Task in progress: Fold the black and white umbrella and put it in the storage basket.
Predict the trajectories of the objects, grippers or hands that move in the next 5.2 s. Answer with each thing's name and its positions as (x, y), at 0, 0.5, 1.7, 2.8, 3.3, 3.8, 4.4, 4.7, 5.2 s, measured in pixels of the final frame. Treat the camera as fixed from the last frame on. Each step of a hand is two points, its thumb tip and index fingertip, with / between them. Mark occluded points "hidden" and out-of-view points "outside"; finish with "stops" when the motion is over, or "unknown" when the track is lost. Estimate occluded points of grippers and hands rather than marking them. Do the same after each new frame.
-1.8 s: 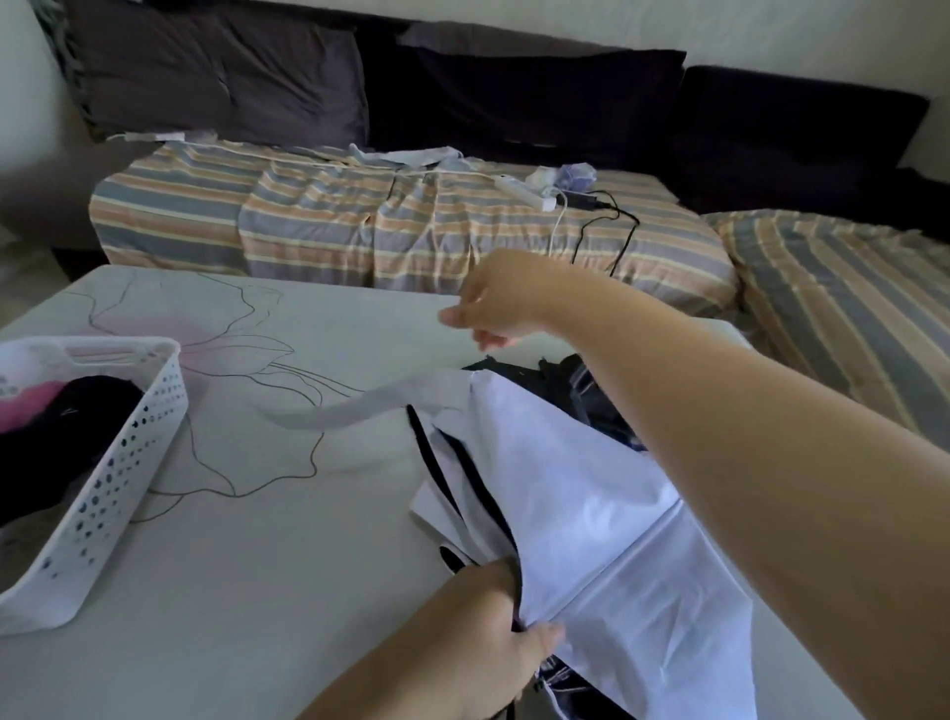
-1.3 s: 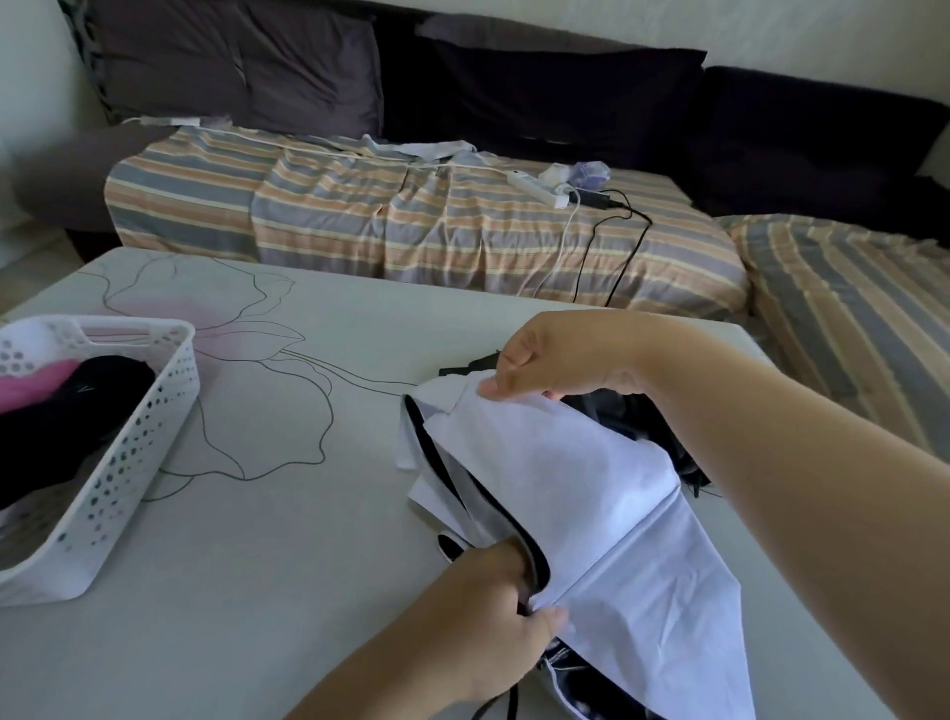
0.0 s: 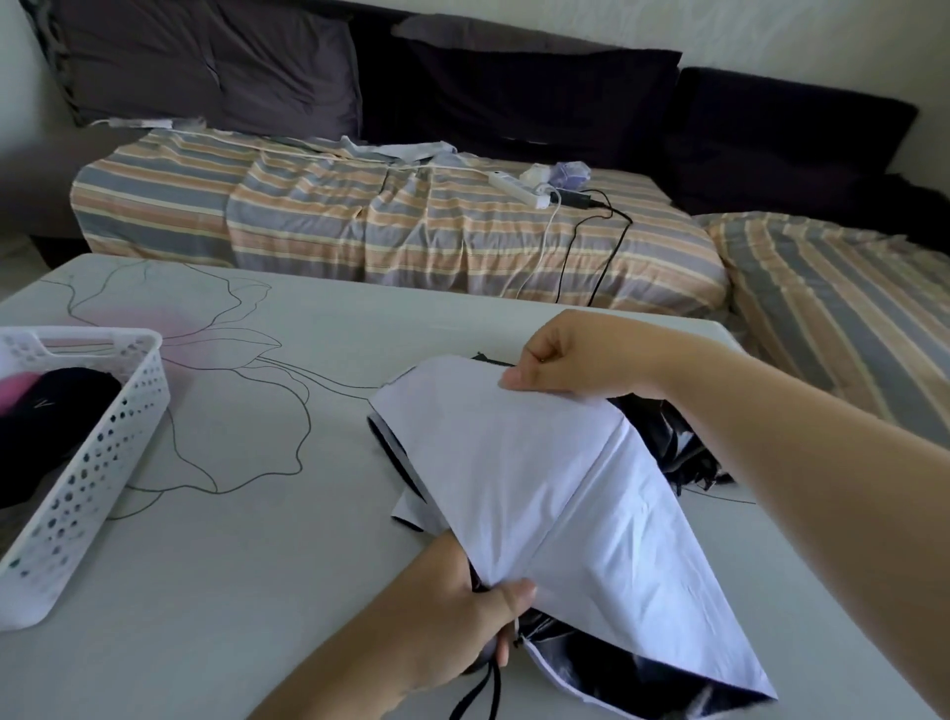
white folding umbrella with black lining: (542, 512) (472, 452) (566, 444) (508, 423) (510, 410) (494, 445) (520, 451) (474, 432) (482, 416)
left hand: (529, 564)/(539, 545) (509, 513)/(509, 554) (574, 521)/(604, 520) (478, 439)/(476, 478) (461, 436)/(470, 463) (442, 471)/(436, 476) (477, 469)/(454, 470) (411, 450)/(409, 459) (434, 442)/(411, 455)
right hand: (494, 371)/(550, 390) (493, 421)/(547, 425) (566, 449)/(674, 385) (673, 450)/(675, 420) (723, 469)/(710, 394) (584, 471)/(578, 457) (637, 415)/(679, 475) (620, 534)/(631, 539) (691, 507)/(690, 510)

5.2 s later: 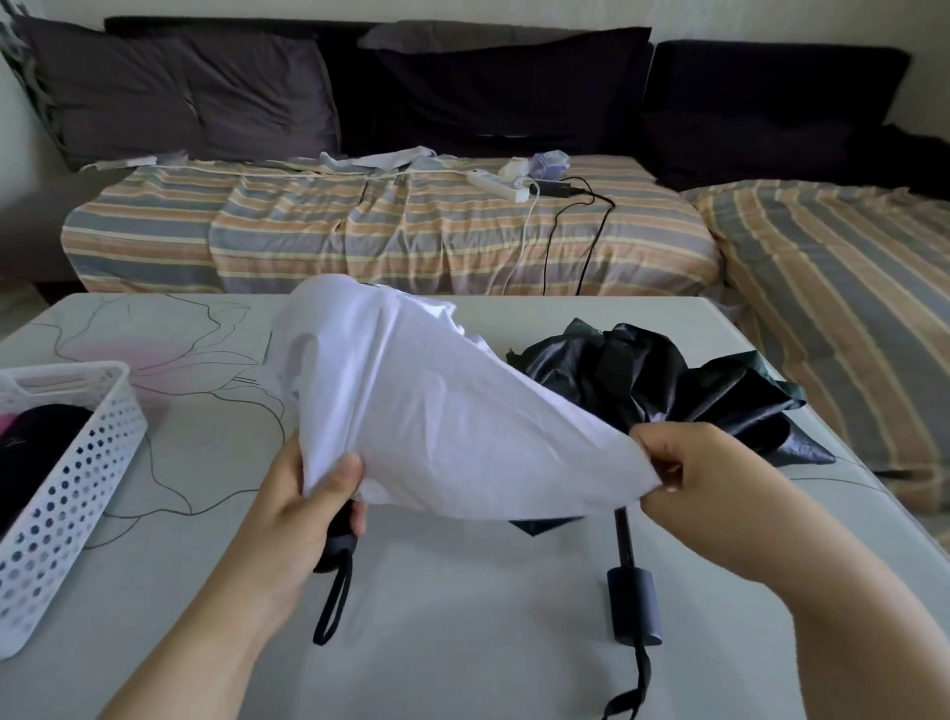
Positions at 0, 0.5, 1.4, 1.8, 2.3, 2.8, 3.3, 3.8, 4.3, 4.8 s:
white folding umbrella with black lining: (416, 416) (467, 448) (472, 458) (492, 464) (499, 484) (510, 486) (439, 417) (412, 425) (419, 435) (440, 418)
left hand: (369, 446)/(352, 460) (425, 511)/(419, 487) (416, 494)/(411, 482) (431, 502)/(424, 496) (444, 493)/(434, 495) (453, 523)/(457, 498) (385, 452)/(382, 473) (362, 446)/(368, 469) (369, 450)/(371, 471) (379, 447)/(377, 468)
right hand: (638, 490)/(629, 493) (532, 383)/(530, 393) (562, 399)/(586, 454) (571, 426)/(576, 448) (571, 436)/(561, 449) (598, 369)/(590, 450) (565, 450)/(578, 419) (518, 506)/(529, 376) (600, 444)/(595, 394) (635, 434)/(645, 365)

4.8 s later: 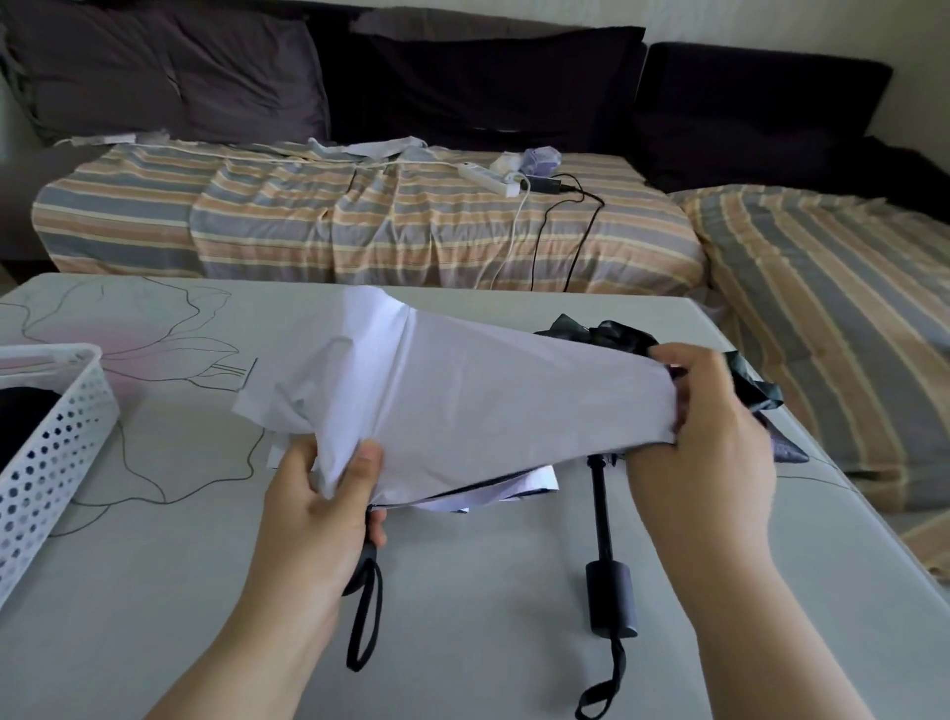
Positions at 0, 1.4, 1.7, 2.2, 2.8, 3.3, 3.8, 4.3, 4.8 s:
white folding umbrella with black lining: (423, 408) (360, 392) (370, 383) (366, 387) (386, 398) (403, 409) (357, 391) (384, 407) (465, 458)
left hand: (361, 436)/(358, 458) (311, 419)/(297, 434) (296, 413)/(287, 434) (313, 413)/(288, 445) (309, 427)/(303, 432) (345, 431)/(313, 435) (283, 424)/(272, 436) (314, 427)/(301, 438) (407, 504)/(397, 474)
right hand: (618, 428)/(629, 360) (568, 436)/(590, 485) (560, 414)/(565, 372) (555, 469)/(533, 422) (552, 450)/(550, 376) (547, 479)/(573, 516) (571, 494)/(572, 467) (549, 444)/(542, 430) (497, 419)/(526, 442)

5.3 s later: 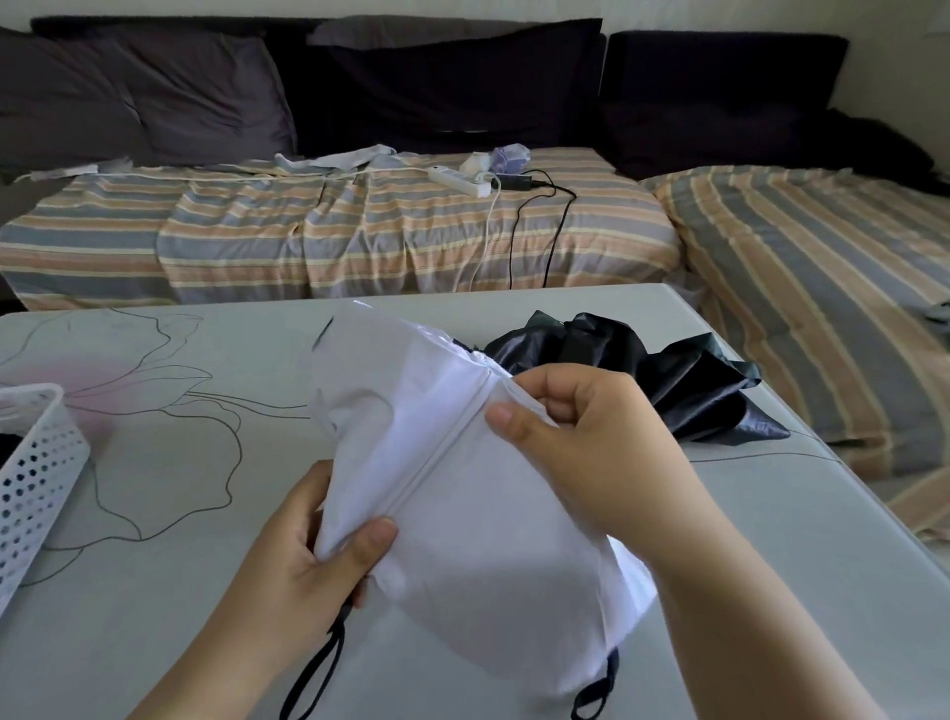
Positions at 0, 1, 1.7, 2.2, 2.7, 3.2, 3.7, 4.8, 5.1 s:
white folding umbrella with black lining: (453, 490) (426, 477) (411, 500) (395, 441) (411, 462) (450, 544) (394, 428) (328, 459) (336, 483)
left hand: (397, 522)/(384, 490) (362, 494)/(346, 473) (450, 546)/(410, 596) (388, 484)/(415, 513) (399, 499)/(410, 486) (425, 533)/(416, 444) (386, 484)/(399, 421) (411, 471)/(353, 359) (317, 483)/(347, 434)
right hand: (484, 401)/(486, 413) (574, 419)/(525, 443) (432, 339)/(430, 286) (394, 471)/(403, 387) (421, 447)/(410, 446) (459, 452)/(426, 465) (397, 416)/(497, 318) (382, 552)/(380, 381) (452, 410)/(496, 332)

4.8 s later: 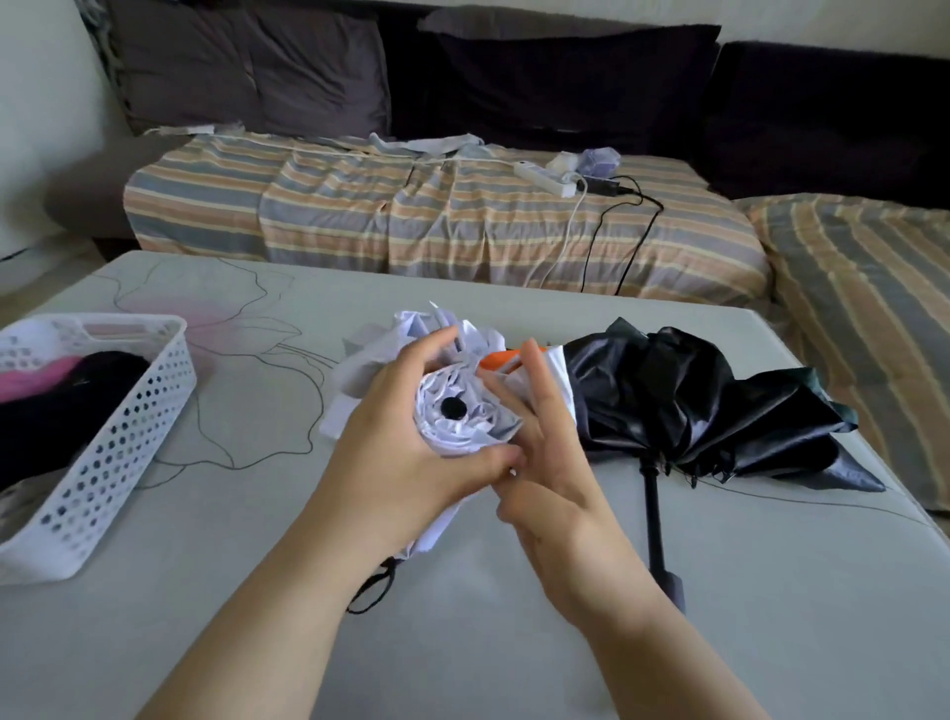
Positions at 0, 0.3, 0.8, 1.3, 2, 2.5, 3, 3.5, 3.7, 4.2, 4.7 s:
white folding umbrella with black lining: (445, 423) (438, 448) (409, 525) (431, 494) (426, 516) (425, 534) (428, 551) (434, 543) (438, 542) (439, 551) (445, 551)
left hand: (518, 448)/(478, 333) (419, 445)/(460, 403) (400, 465)/(401, 453) (388, 442)/(385, 436) (415, 468)/(427, 453) (473, 464)/(442, 429) (438, 494)/(445, 443) (446, 460)/(470, 437) (441, 454)/(457, 450) (453, 492)/(460, 437) (458, 529)/(453, 482)
right hand: (488, 517)/(501, 358) (556, 398)/(610, 330) (504, 516)/(515, 500) (566, 459)/(560, 405) (480, 493)/(495, 456) (451, 484)/(424, 449) (487, 485)/(445, 455) (454, 472)/(452, 473) (459, 472)/(474, 483) (474, 486)/(422, 474) (490, 475)/(456, 448)

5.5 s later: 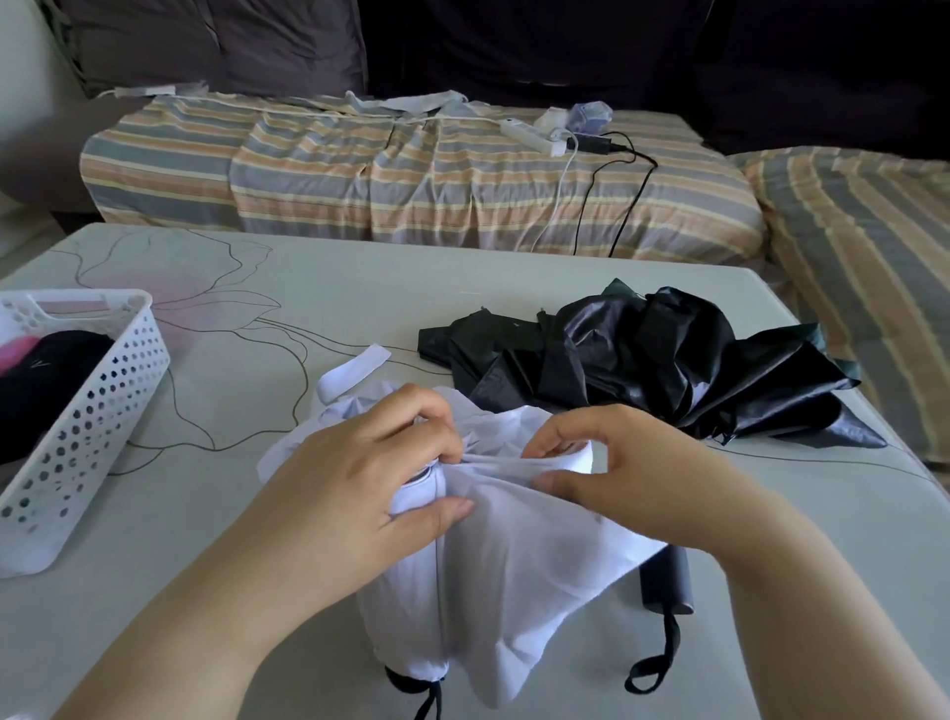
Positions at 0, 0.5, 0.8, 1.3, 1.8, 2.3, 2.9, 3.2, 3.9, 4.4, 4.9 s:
white folding umbrella with black lining: (468, 534) (462, 518) (459, 511) (446, 509) (459, 511) (472, 494) (460, 482) (468, 476) (450, 474) (467, 441) (389, 509)
left hand: (475, 502)/(453, 473) (463, 488)/(446, 465) (446, 483)/(432, 459) (429, 474)/(416, 450) (429, 474)/(422, 443) (433, 461)/(419, 454) (457, 464)/(442, 457) (449, 471)/(422, 467) (420, 445)/(405, 441) (408, 396)/(410, 415) (403, 424)/(400, 429)
right hand: (529, 477)/(511, 476) (537, 414)/(539, 407) (576, 512)/(577, 479) (638, 410)/(620, 431) (627, 380)/(596, 368) (649, 367)/(643, 353) (610, 434)/(577, 359) (619, 438)/(668, 456) (625, 433)/(599, 417) (511, 440)/(501, 424) (420, 583)/(397, 549)

